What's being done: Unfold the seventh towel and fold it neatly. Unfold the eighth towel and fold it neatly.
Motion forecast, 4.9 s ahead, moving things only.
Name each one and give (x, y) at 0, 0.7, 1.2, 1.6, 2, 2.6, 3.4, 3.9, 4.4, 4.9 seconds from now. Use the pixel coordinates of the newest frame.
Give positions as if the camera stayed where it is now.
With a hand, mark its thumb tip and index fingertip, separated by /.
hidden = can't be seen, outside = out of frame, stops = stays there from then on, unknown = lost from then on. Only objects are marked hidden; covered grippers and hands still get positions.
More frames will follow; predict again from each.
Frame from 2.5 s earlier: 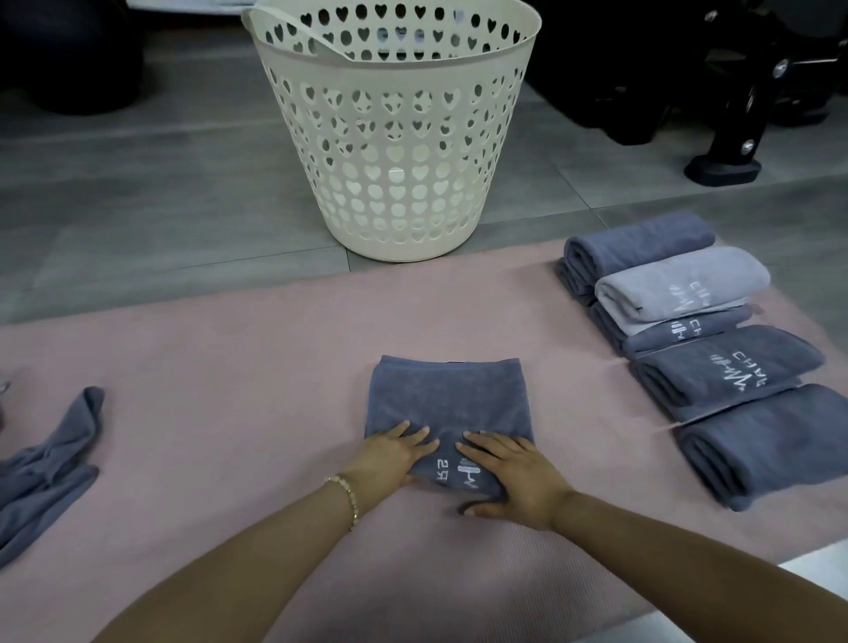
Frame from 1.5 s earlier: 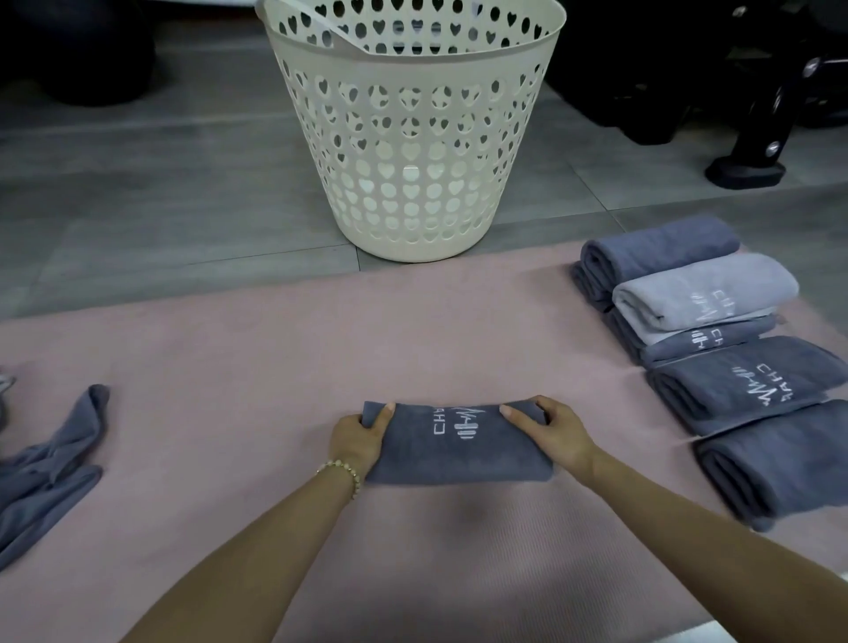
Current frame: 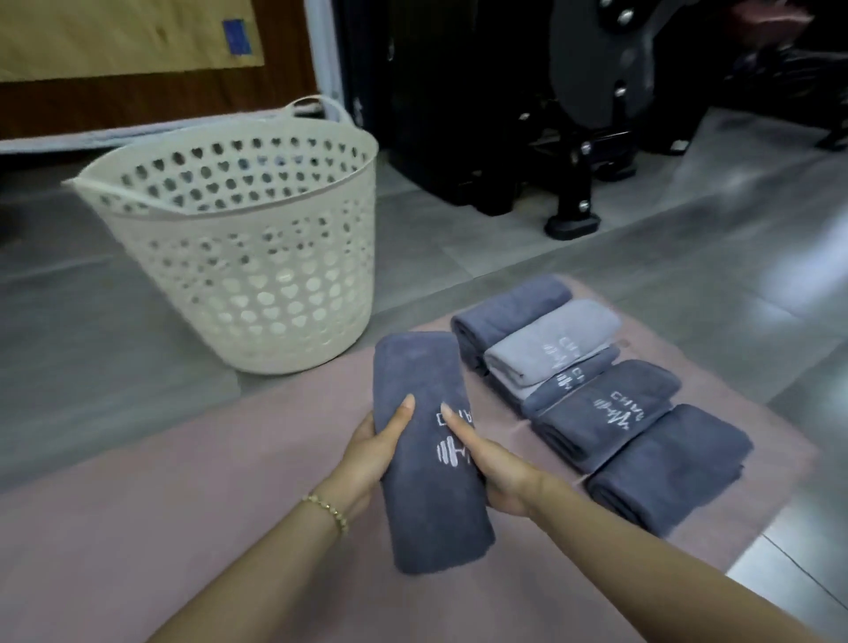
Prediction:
dark blue-gray towel with white logo: (429, 451) (632, 370) (607, 381) (622, 376) (552, 410) stops
dark blue-gray towel with white logo and tag: outside outside outside outside outside outside outside (171, 573) (264, 583) (299, 573)
left hand: (417, 397)/(425, 400) (546, 368)/(531, 356) (541, 380)/(531, 360) (447, 378)/(428, 354) (17, 550)/(15, 508) outside outside outside/(6, 537) (321, 523)/(325, 573) (218, 517)/(203, 548)
right hand: (440, 408)/(413, 430) (639, 356)/(627, 364) (603, 371)/(623, 398) (557, 358)/(599, 343) (239, 440)/(266, 384) outside outside (213, 462)/(234, 490) (330, 498)/(320, 545) (343, 505)/(348, 528)

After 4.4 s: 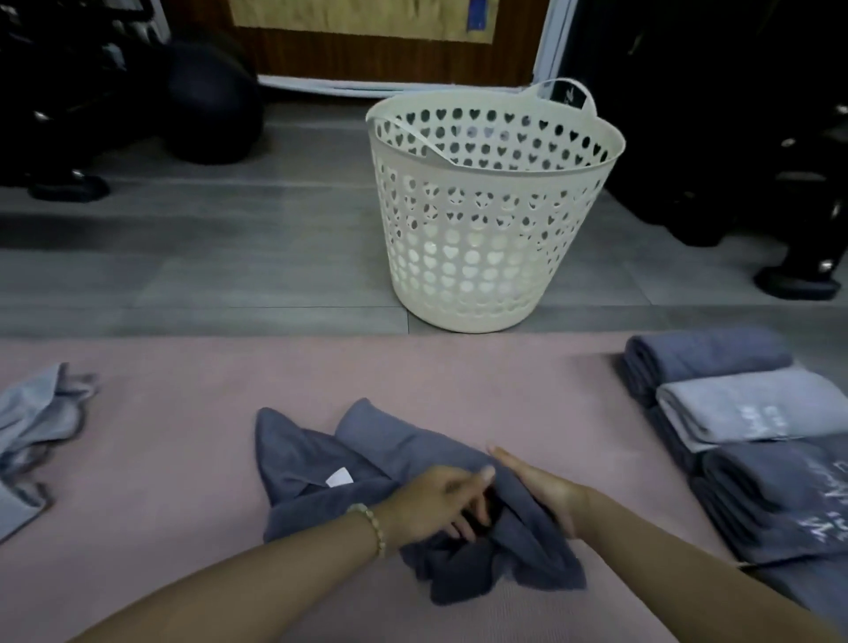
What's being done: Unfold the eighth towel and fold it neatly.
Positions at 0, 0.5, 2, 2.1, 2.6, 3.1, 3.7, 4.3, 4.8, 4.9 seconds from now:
dark blue-gray towel with white logo and tag: (413, 493) (436, 499) (541, 509) (542, 530) (471, 552) (445, 550) (377, 485) (388, 503) (354, 511) (359, 518)
left hand: (493, 469)/(485, 512) (380, 423)/(364, 442) (378, 503)/(331, 526) (353, 501)/(307, 526) (404, 542)/(388, 543) (334, 438)/(335, 464) (148, 355)/(148, 347) (178, 522)/(132, 534) (83, 540)/(89, 557) (31, 566)/(44, 583)
right hand: (489, 452)/(468, 487) (501, 464)/(490, 485) (418, 533)/(431, 519) (428, 535)/(440, 512) (422, 495)/(444, 500) (347, 485)/(368, 500) (333, 342)/(330, 337) (217, 561)/(258, 532) (199, 611)/(210, 602) outside

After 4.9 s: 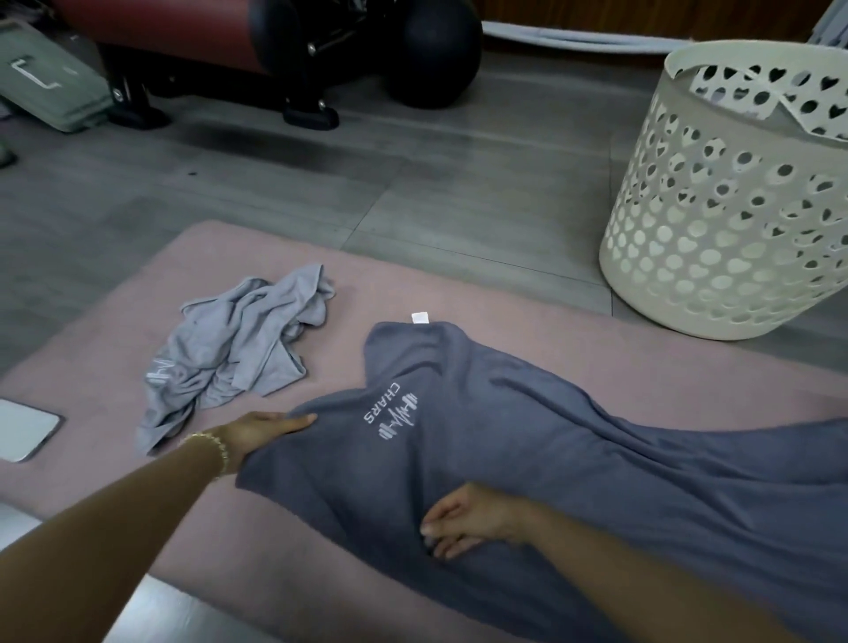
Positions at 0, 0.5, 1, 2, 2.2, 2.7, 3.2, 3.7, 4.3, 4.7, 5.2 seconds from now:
dark blue-gray towel with white logo and tag: (583, 484) (646, 519) (750, 571) (806, 563) (804, 551) (798, 545) (836, 541) (778, 559) (771, 564) (779, 567) (710, 532)
left hand: (319, 418)/(315, 433) (503, 388)/(486, 369) (800, 497)/(788, 517) outside outside outside/(833, 450) outside (702, 371)/(699, 408) (716, 358)/(715, 381) (745, 388)/(738, 386) (601, 325)/(598, 339)
right hand: (423, 531)/(425, 529) (534, 406)/(509, 433) (842, 534)/(788, 575) outside outside outside outside (705, 404)/(702, 408) (716, 384)/(696, 384) (751, 374)/(747, 385) (734, 515)/(802, 530)

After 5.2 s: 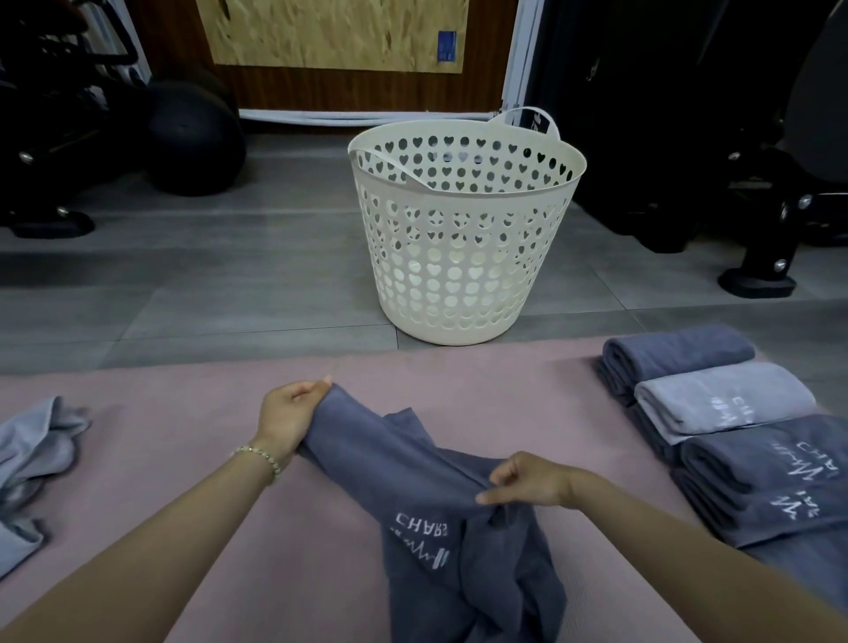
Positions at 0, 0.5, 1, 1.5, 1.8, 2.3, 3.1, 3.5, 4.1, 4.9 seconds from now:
dark blue-gray towel with white logo and tag: (453, 524) (448, 515) (440, 514) (436, 517) (434, 515) (442, 479) (401, 172) (400, 361) (397, 443) (402, 512)
left hand: (332, 375)/(337, 387) (287, 394)/(292, 405) (309, 390)/(310, 400) (321, 404)/(319, 414) (319, 406)/(319, 417) (295, 363)/(300, 374) outside (227, 116)/(254, 148) (276, 325)/(273, 334) (300, 534)/(292, 542)
right hand: (472, 498)/(511, 489) (512, 499)/(519, 500) (510, 468)/(515, 471) (488, 477)/(497, 475) (491, 480)/(491, 475) (503, 399)/(503, 401) (644, 18)/(635, 42) (536, 152)/(522, 156) (511, 328)/(503, 322) (506, 540)/(524, 539)

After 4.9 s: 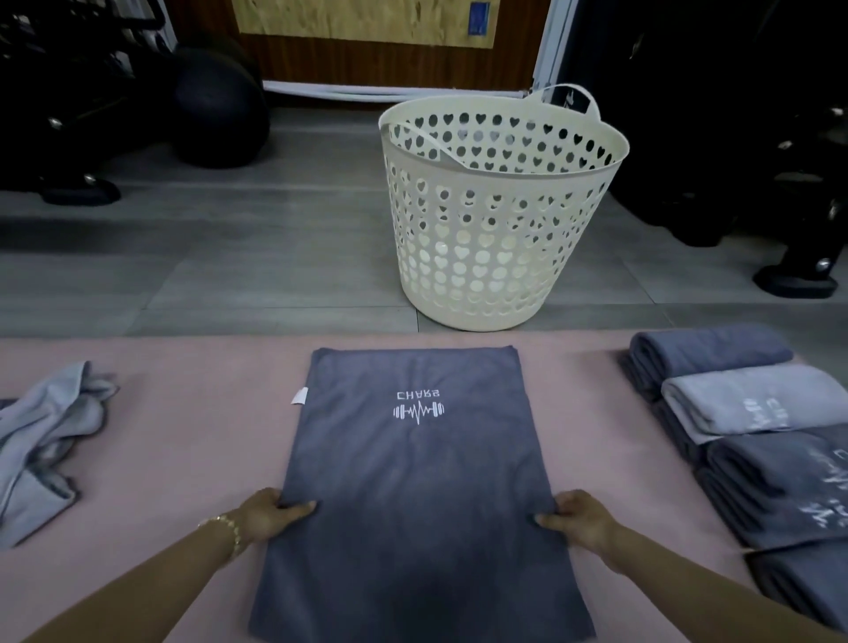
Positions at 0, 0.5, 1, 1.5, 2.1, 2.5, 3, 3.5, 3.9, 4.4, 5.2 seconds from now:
dark blue-gray towel with white logo and tag: (420, 493) (420, 500) (420, 462) (416, 433) (417, 431) (422, 486) (425, 481) (431, 445) (429, 451) (433, 436) (432, 457)
left hand: (319, 508)/(311, 515) (308, 567)/(309, 561) (265, 510)/(266, 521) (311, 473)/(298, 492) (313, 466)/(308, 482) (291, 511)/(272, 518) (323, 484)/(320, 484) (331, 392)/(315, 384) (364, 396)/(353, 362) (364, 380)/(350, 398) (308, 480)/(288, 507)
right hand: (524, 528)/(541, 528) (533, 562)/(535, 553) (551, 492)/(541, 498) (515, 467)/(533, 467) (520, 464)/(528, 468) (536, 538)/(569, 539) (519, 479)/(522, 478) (527, 395)/(541, 394) (502, 403)/(513, 381) (509, 377)/(525, 394) (567, 514)/(575, 521)

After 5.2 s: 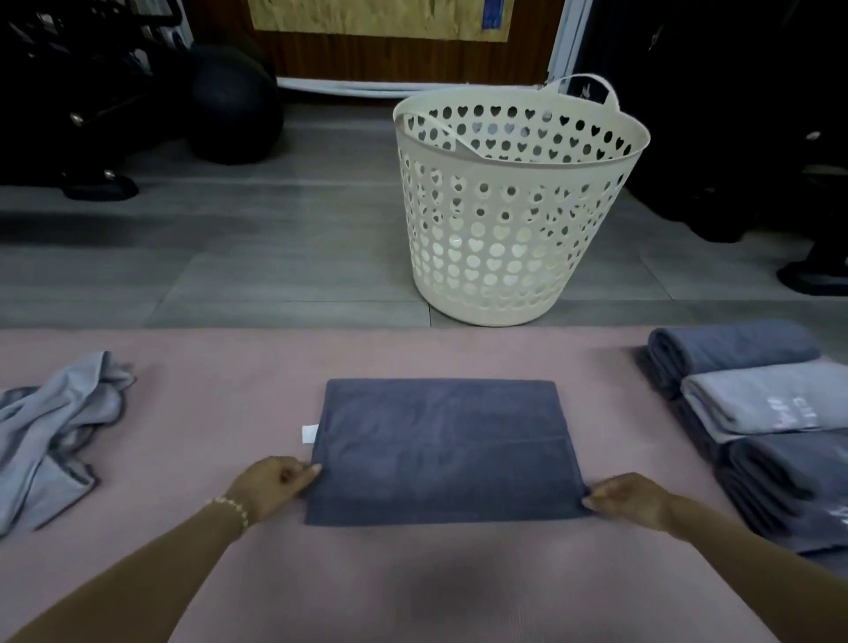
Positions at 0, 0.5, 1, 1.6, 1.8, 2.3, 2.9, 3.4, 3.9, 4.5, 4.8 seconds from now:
dark blue-gray towel with white logo and tag: (445, 451) (444, 451) (447, 452) (454, 447) (486, 444) (506, 447) (526, 445) (525, 451) (508, 425) (443, 471) (444, 465)
left hand: (321, 472)/(300, 498) (327, 469)/(316, 482) (321, 492)/(308, 512) (360, 442)/(358, 447) (453, 421)/(430, 384) (489, 427)/(463, 399) (527, 446)/(490, 405) (500, 386)/(494, 403) (438, 356)/(459, 402) (375, 433)/(357, 407) (421, 548)/(409, 468)
right hand: (583, 512)/(591, 519) (555, 486)/(567, 497) (569, 488)/(587, 495) (458, 494)/(456, 462) (515, 421)/(502, 434) (524, 437)/(526, 445) (572, 455)/(589, 463) (558, 472)/(559, 478) (569, 381)/(554, 377) (502, 435)/(517, 424) (464, 556)/(457, 479)

